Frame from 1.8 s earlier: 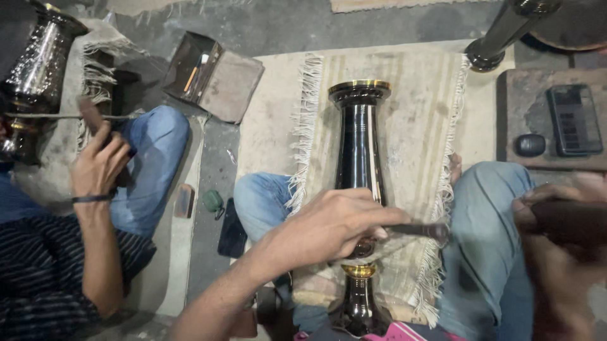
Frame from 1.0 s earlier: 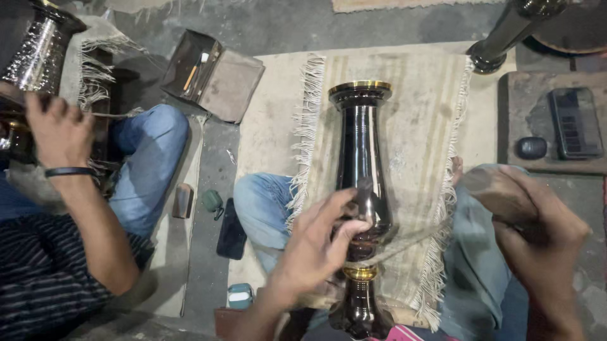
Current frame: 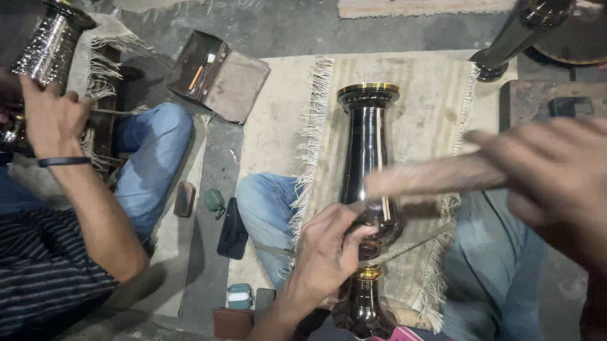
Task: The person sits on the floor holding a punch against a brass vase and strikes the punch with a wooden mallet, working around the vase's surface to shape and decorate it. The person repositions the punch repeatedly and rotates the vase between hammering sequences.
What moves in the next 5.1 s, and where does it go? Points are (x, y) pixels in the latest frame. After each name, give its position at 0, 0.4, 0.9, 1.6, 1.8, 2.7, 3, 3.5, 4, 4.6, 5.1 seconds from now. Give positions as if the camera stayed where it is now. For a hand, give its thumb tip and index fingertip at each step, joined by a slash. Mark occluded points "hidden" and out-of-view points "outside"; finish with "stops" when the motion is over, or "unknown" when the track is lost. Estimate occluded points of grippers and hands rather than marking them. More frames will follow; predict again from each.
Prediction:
dark metal punch: (371, 210) (394, 229) (413, 257) (374, 210) (365, 210) (333, 246) (326, 233) (304, 255) (294, 252) (301, 234) (366, 180)
wooden mallet stick: (455, 176) (479, 200) (579, 237) (493, 159) (451, 184) (344, 184) (400, 181) (415, 258) (355, 321) (403, 292) (488, 159)
left hand: (364, 226)/(363, 206) (364, 240)/(386, 215) (355, 249)/(400, 237) (359, 228)/(367, 204) (355, 229)/(367, 205) (348, 227)/(347, 221) (344, 229)/(334, 224) (333, 262)/(318, 249) (320, 269)/(315, 247) (332, 245)/(323, 224) (364, 206)/(358, 180)
right hand: (527, 184)/(483, 130) (507, 212)/(506, 163) (518, 230)/(536, 205) (503, 192)/(493, 138) (494, 184)/(474, 141) (423, 169)/(403, 150) (437, 176)/(409, 158) (432, 268)/(416, 245) (397, 326)/(385, 294) (411, 322)/(415, 274) (425, 187)/(437, 166)

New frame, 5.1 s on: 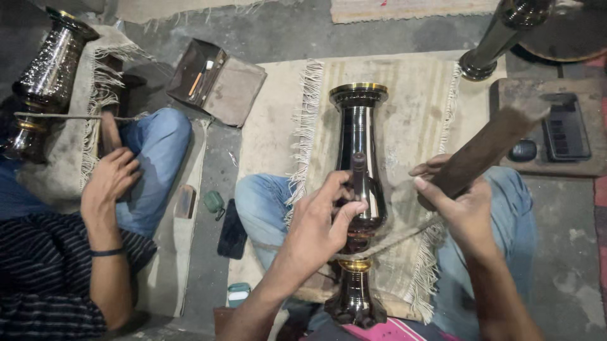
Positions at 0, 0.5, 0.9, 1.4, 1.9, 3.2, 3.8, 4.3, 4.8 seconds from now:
dark metal punch: (359, 178) (364, 184) (366, 186) (378, 191) (377, 189) (397, 200) (395, 201) (285, 165) (400, 191)
wooden mallet stick: (479, 156) (472, 139) (459, 149) (462, 172) (504, 147) (561, 192) (545, 157) (544, 167) (536, 170)
left hand: (359, 204)/(352, 179) (363, 209)/(358, 184) (364, 212)/(357, 188) (366, 214)/(368, 192) (364, 214)/(367, 191) (376, 223)/(391, 200) (370, 219)/(383, 198) (305, 189)/(301, 171) (379, 215)/(387, 197)
right hand: (419, 184)/(430, 165) (473, 185)/(496, 129) (506, 176)/(488, 109) (506, 192)/(495, 132) (511, 196)/(493, 137) (536, 203)/(532, 173) (496, 189)/(517, 162) (506, 201)/(529, 173) (498, 206)/(521, 181)

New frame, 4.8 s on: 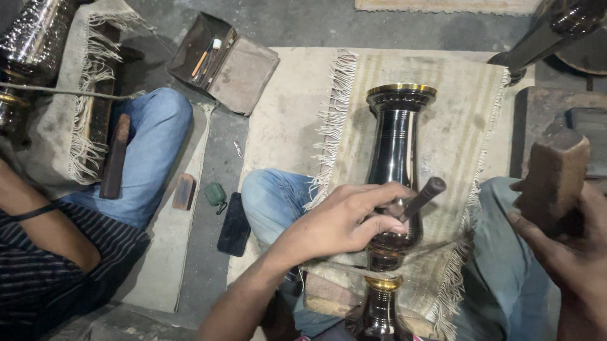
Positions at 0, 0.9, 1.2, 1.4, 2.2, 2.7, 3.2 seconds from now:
dark metal punch: (420, 199) (413, 202) (413, 204) (412, 202) (384, 200) (358, 209) (353, 211)
wooden mallet stick: (555, 185) (528, 181) (578, 165) (581, 172) (492, 152) (415, 157) (419, 179)
left hand: (397, 222)/(405, 204) (387, 224)/(401, 200) (389, 223)/(402, 201) (390, 224)/(404, 202) (379, 219)/(380, 201) (368, 224)/(365, 216) (368, 224)/(362, 214)
right hand: (512, 217)/(539, 194) (528, 217)/(547, 195) (511, 199)/(532, 162) (512, 198)/(536, 147) (516, 189)/(504, 137) (498, 172)/(458, 117) (509, 199)/(454, 155)

